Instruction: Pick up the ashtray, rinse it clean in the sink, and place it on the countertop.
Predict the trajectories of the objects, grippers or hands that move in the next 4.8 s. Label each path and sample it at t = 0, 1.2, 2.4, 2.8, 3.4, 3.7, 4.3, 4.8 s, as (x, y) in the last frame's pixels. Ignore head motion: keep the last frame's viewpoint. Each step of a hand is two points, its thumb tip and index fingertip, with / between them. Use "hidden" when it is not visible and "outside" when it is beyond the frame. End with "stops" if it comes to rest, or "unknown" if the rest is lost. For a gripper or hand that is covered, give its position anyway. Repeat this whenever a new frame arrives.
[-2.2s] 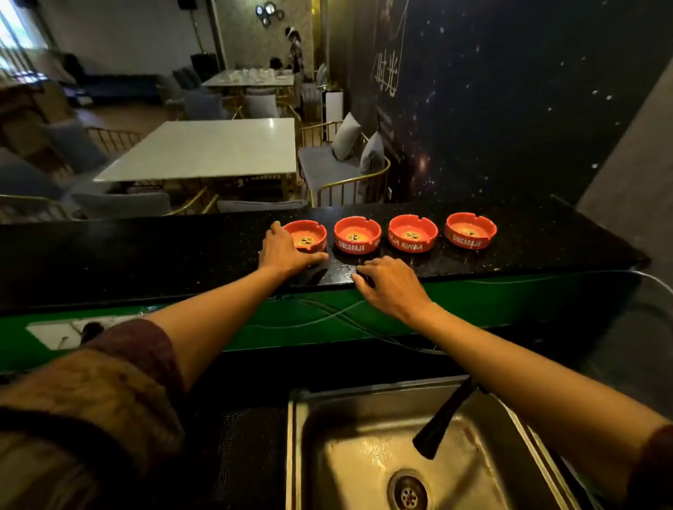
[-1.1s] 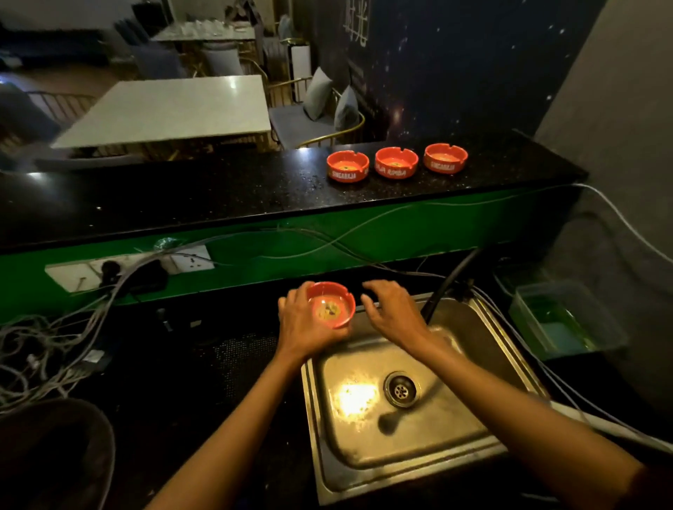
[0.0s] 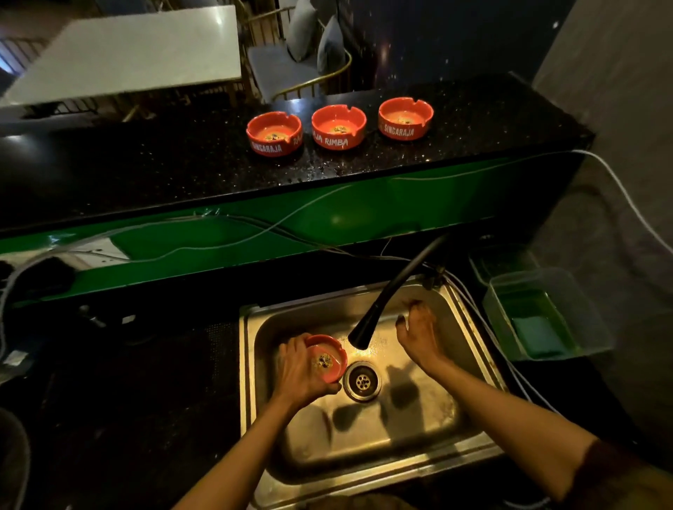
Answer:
red ashtray: (323, 359) (323, 371) (339, 368) (361, 357) (337, 372) (335, 358) (353, 369) (334, 350)
left hand: (343, 386)/(310, 338) (343, 396)/(310, 348) (320, 363)/(321, 373) (348, 364)/(352, 361) (328, 366)/(315, 367) (322, 369)/(314, 358) (337, 368)/(337, 379) (321, 356)/(317, 342)
right hand: (402, 322)/(405, 308) (362, 364)/(359, 366) (349, 367)/(347, 376) (372, 352)/(373, 342) (339, 372)/(335, 374) (349, 368)/(345, 357) (369, 359)/(369, 375) (353, 368)/(351, 354)

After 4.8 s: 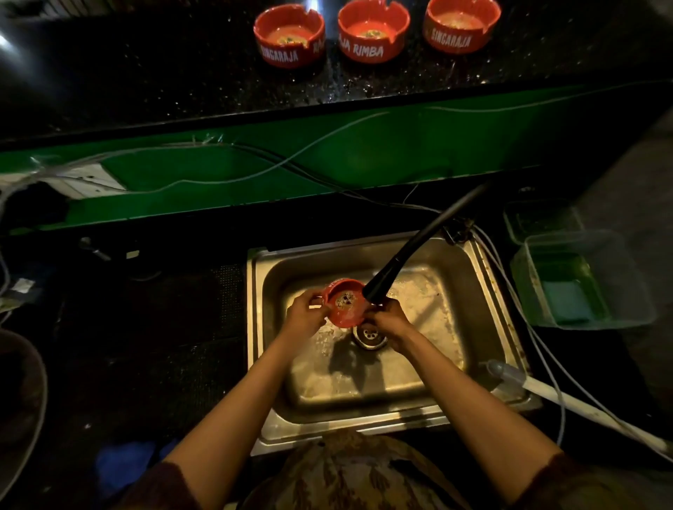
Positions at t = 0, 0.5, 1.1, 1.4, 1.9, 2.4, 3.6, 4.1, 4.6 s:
red ashtray: (346, 302) (370, 319) (353, 308) (367, 315) (368, 317) (346, 314) (355, 310) (370, 314) (363, 324)
left hand: (332, 307)/(328, 293) (355, 326)/(355, 330) (357, 329)/(352, 302) (352, 325)/(362, 300) (360, 338)/(351, 306) (338, 335)/(322, 321) (343, 296)/(343, 315) (368, 314)/(353, 301) (369, 356)/(353, 297)
right hand: (364, 322)/(363, 308) (385, 314)/(382, 319) (374, 289)/(359, 311) (378, 306)/(371, 312) (380, 330)/(379, 311) (356, 327)/(358, 302) (374, 299)/(368, 301) (386, 317)/(375, 311) (364, 308)/(361, 308)

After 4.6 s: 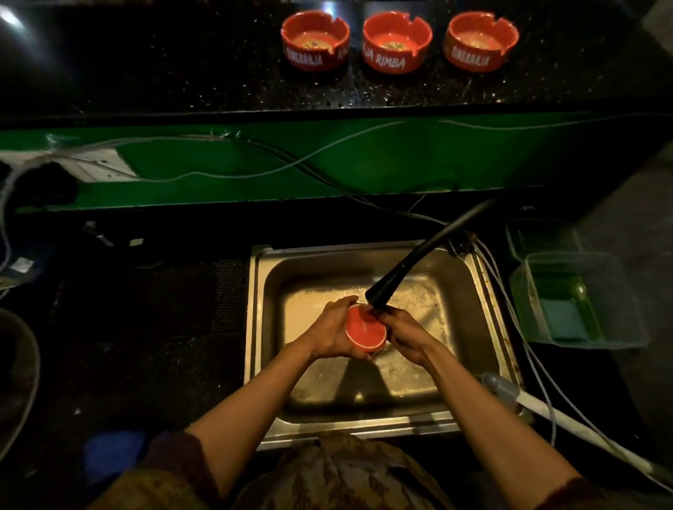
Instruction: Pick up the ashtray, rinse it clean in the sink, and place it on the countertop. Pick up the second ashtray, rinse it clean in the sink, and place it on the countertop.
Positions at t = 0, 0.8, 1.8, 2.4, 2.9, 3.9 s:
red ashtray: (365, 327) (317, 353) (202, 298) (205, 302) stops
red ashtray: (314, 41) (314, 41) (314, 41) (314, 41) (321, 37) (294, 257)
left hand: (370, 359)/(357, 300) (341, 377)/(304, 330) (217, 319)/(184, 282) (237, 125)/(233, 121) (343, 62)/outside (313, 294)/(270, 225)
right hand: (367, 312)/(363, 312) (372, 359)/(368, 365) (283, 323)/(293, 317) (320, 121)/(324, 102) (340, 114)/(347, 91) (313, 253)/(307, 273)

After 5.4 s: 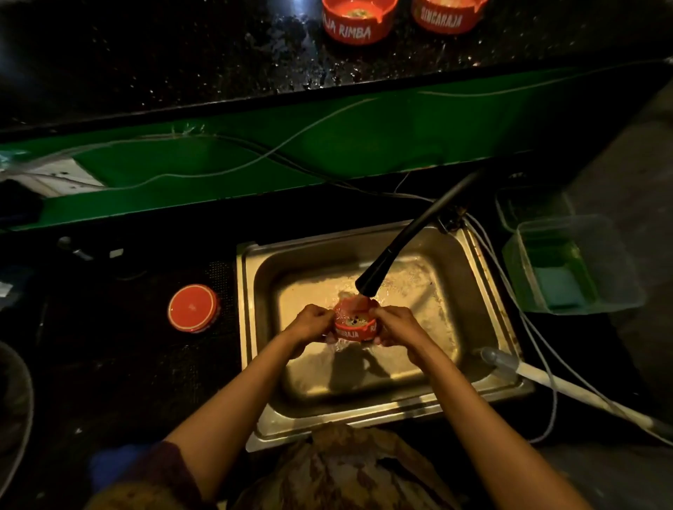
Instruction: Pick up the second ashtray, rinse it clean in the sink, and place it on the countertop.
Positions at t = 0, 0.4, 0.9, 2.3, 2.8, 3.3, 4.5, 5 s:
red ashtray: (355, 319) (357, 298) (348, 295) (360, 319) (357, 310) (353, 307) (353, 310) (367, 311)
left hand: (336, 314)/(340, 328) (341, 305)/(339, 290) (332, 306)/(329, 291) (353, 321)/(347, 320) (356, 324)/(359, 298) (344, 332)/(339, 291) (351, 310)/(345, 289) (360, 301)/(352, 310)
right hand: (371, 310)/(369, 316) (375, 298)/(369, 282) (369, 302)/(364, 285) (373, 313)/(370, 322) (363, 294)/(356, 310) (365, 316)/(366, 296) (364, 327)/(368, 305) (384, 300)/(377, 294)

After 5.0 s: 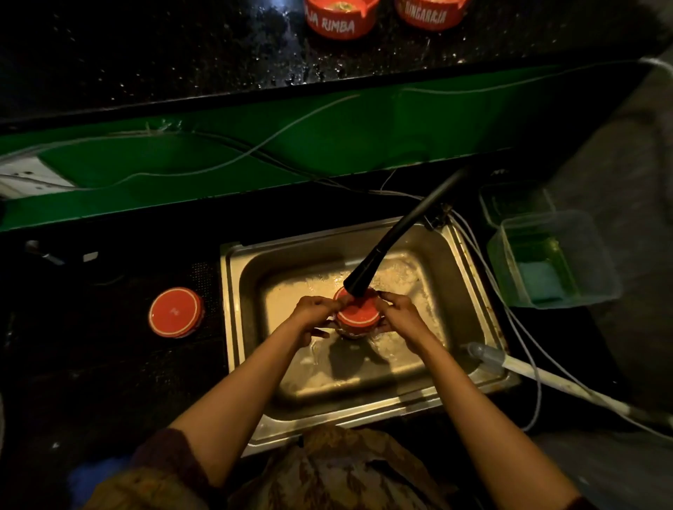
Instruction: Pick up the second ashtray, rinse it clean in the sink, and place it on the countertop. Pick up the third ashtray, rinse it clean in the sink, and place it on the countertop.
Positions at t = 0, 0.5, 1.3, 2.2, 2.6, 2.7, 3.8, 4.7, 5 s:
red ashtray: (356, 310) (337, 304) (353, 316) (310, 326) (312, 340) (310, 348) (112, 325) stops
left hand: (349, 300)/(342, 310) (325, 292)/(324, 307) (362, 342)/(355, 287) (329, 352)/(298, 305) (334, 360)/(297, 322) (331, 368)/(293, 332) (127, 348)/(81, 312) (267, 157)/(267, 137) (352, 33)/outside
right hand: (374, 299)/(367, 293) (357, 290)/(351, 293) (364, 294)/(355, 292) (359, 320)/(361, 325) (354, 346)/(352, 350) (349, 348)/(347, 353) (247, 347)/(249, 347) (345, 160)/(342, 151) (398, 78)/(401, 58)

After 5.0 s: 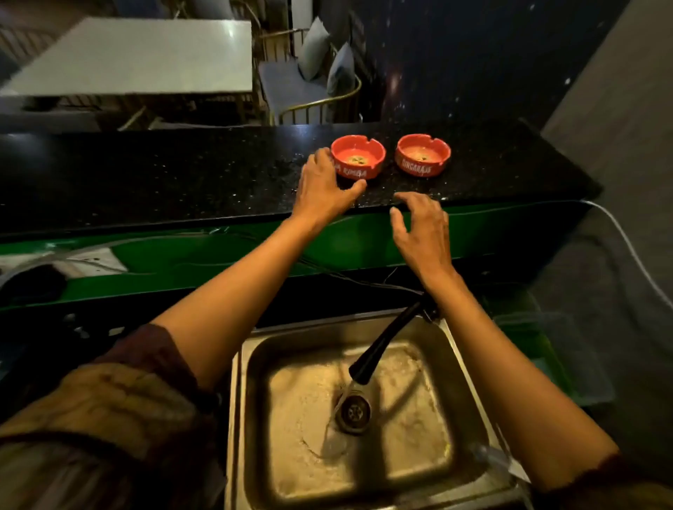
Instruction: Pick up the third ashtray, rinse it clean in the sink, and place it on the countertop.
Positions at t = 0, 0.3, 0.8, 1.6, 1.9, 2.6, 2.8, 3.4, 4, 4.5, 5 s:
red ashtray: (357, 157) (359, 156) (355, 184) (313, 409) (352, 419) (336, 403) (357, 407) (346, 400) (345, 384) (349, 413) (356, 411)
left hand: (363, 182)/(331, 158) (384, 172)/(324, 136) (381, 201)/(327, 156) (333, 440)/(297, 383) (334, 412)/(338, 418) (317, 385)/(317, 398) (337, 408)/(346, 411) (328, 407)/(336, 408) (330, 396)/(333, 377) (343, 408)/(334, 407) (351, 423)/(359, 388)
right hand: (395, 211)/(398, 198) (396, 204)/(396, 201) (393, 203)/(393, 200) (334, 413)/(328, 402) (369, 415)/(369, 400) (353, 404)/(347, 401) (372, 395)/(373, 384) (362, 381)/(363, 382) (364, 384)/(363, 369) (365, 401)/(358, 408) (361, 398)/(353, 397)

